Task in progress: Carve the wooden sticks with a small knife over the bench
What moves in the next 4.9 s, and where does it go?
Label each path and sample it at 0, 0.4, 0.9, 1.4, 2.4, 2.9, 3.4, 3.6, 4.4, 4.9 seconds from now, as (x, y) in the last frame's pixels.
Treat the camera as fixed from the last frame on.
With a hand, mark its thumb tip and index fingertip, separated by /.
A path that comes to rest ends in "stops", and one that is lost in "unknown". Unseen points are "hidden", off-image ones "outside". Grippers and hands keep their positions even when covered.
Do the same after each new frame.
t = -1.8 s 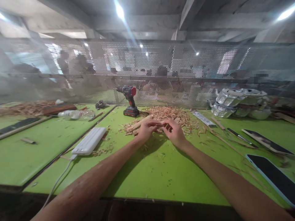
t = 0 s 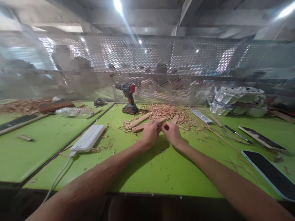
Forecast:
left hand: (158, 126)/(158, 131) (159, 125)/(159, 129) (160, 126)/(160, 128) (159, 126)/(159, 128) (161, 128)/(159, 125) (160, 125)/(159, 125) (163, 125)/(162, 127) stops
right hand: (162, 126)/(164, 130) (162, 126)/(163, 130) (162, 125)/(163, 131) (162, 125)/(164, 131) (161, 122)/(163, 130) (160, 121)/(162, 129) (160, 124)/(158, 121) (160, 124)/(158, 121) (160, 124)/(160, 123) (160, 125)/(160, 123)

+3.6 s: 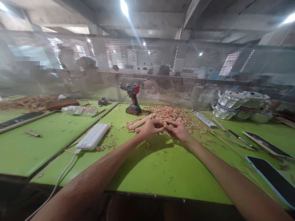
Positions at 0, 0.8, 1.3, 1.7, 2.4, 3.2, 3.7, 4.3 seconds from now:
right hand: (164, 126)/(161, 123) (164, 127)/(163, 125) (163, 128)/(163, 126) (163, 127)/(163, 126) (164, 126)/(164, 125) (162, 125)/(164, 129) (164, 126)/(164, 125) (163, 127)/(164, 130)

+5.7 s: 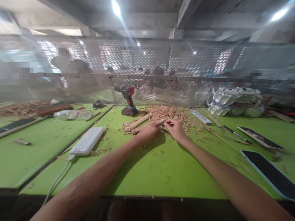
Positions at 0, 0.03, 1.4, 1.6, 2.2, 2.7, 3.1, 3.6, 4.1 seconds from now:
small thin wooden stick: (163, 130) (163, 130) (161, 124) (162, 124) (163, 126) (163, 124) (161, 125) stops

